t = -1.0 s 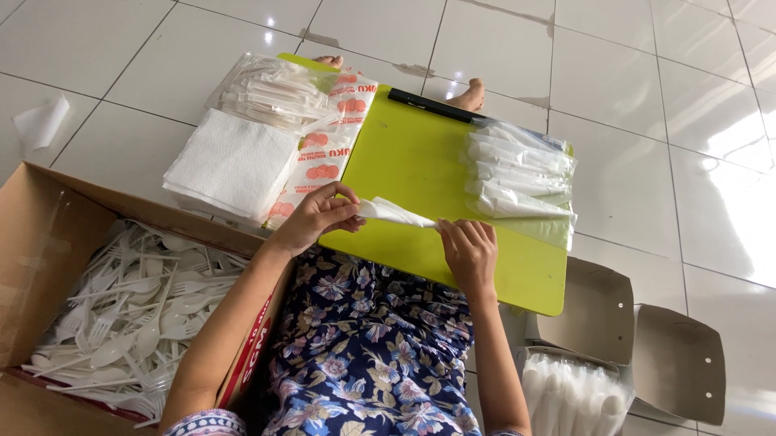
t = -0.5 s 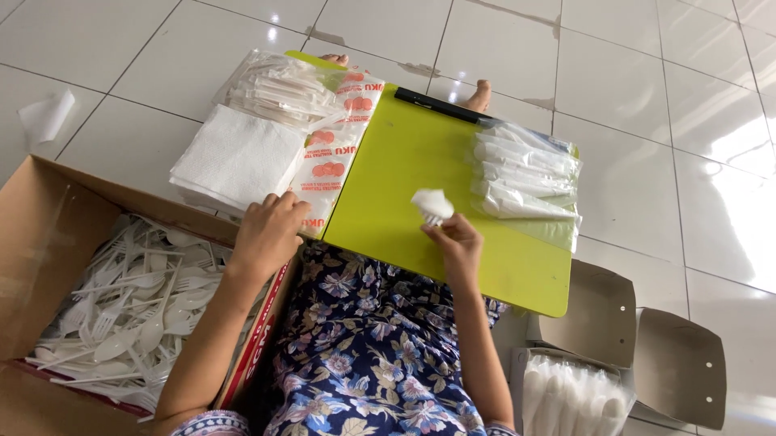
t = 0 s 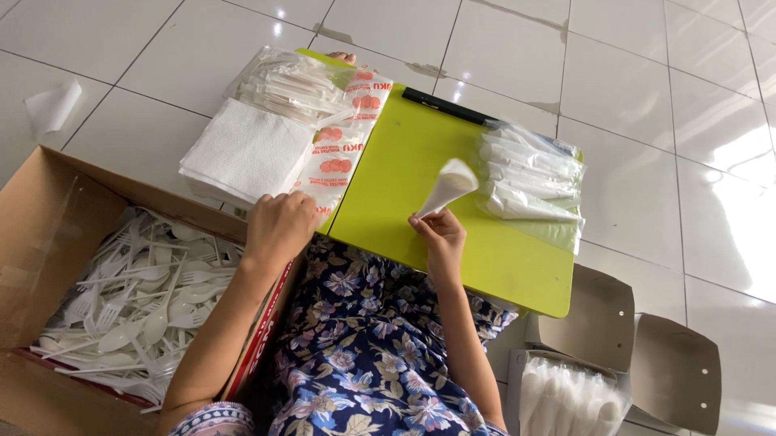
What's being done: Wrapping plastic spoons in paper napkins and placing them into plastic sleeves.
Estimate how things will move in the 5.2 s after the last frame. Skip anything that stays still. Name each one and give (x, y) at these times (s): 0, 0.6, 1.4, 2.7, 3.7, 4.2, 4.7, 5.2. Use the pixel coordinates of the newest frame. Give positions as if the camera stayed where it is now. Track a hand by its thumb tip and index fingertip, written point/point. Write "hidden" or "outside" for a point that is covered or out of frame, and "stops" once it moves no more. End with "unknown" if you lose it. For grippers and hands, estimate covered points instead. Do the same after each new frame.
napkin-wrapped plastic spoon and fork: (445, 191) (452, 188) (477, 204) (480, 199) (473, 200) (445, 199) (434, 200) (418, 219)
clear plastic sleeve: hidden hidden (381, 298) (390, 249) (391, 254) (389, 256) (385, 255) (396, 252)
left hand: (311, 216)/(305, 219) (300, 227)/(298, 231) (382, 275)/(393, 265) (413, 228)/(410, 214) (420, 222)/(415, 208) (420, 220)/(417, 197) (415, 222)/(414, 197) (419, 235)/(420, 219)
right hand: (409, 218)/(419, 218) (412, 220)/(423, 219) (412, 221)/(421, 217) (415, 218)/(423, 214) (413, 220)/(414, 215) (403, 221)/(413, 208) (439, 210)/(471, 180) (432, 205)/(439, 205)

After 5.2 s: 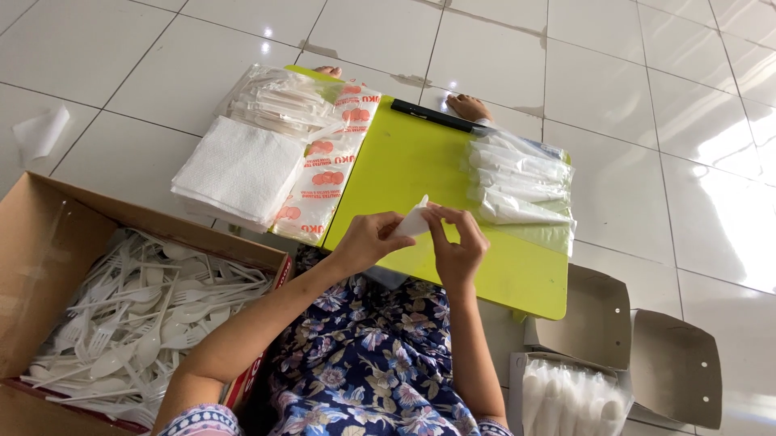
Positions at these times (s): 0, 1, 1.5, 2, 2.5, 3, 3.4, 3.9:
napkin-wrapped plastic spoon and fork: (410, 225) (412, 265) (497, 238) (502, 234) (509, 241) (511, 232) (515, 226) (517, 223)
clear plastic sleeve: (389, 259) (414, 273) (505, 243) (510, 240) (514, 245) (516, 235) (518, 229) (519, 227)
left hand: (412, 241)/(412, 225) (384, 217)/(384, 214) (461, 239)/(454, 202) (475, 236)/(469, 205) (473, 228)/(473, 227) (473, 221)/(466, 220) (486, 219)/(471, 196) (467, 224)/(457, 181)
right hand: (422, 210)/(430, 210) (416, 300)/(397, 268) (543, 271)/(559, 220) (563, 231)/(582, 206) (531, 217)/(550, 219) (555, 235)/(567, 218) (554, 231)/(574, 214) (566, 222)/(589, 203)

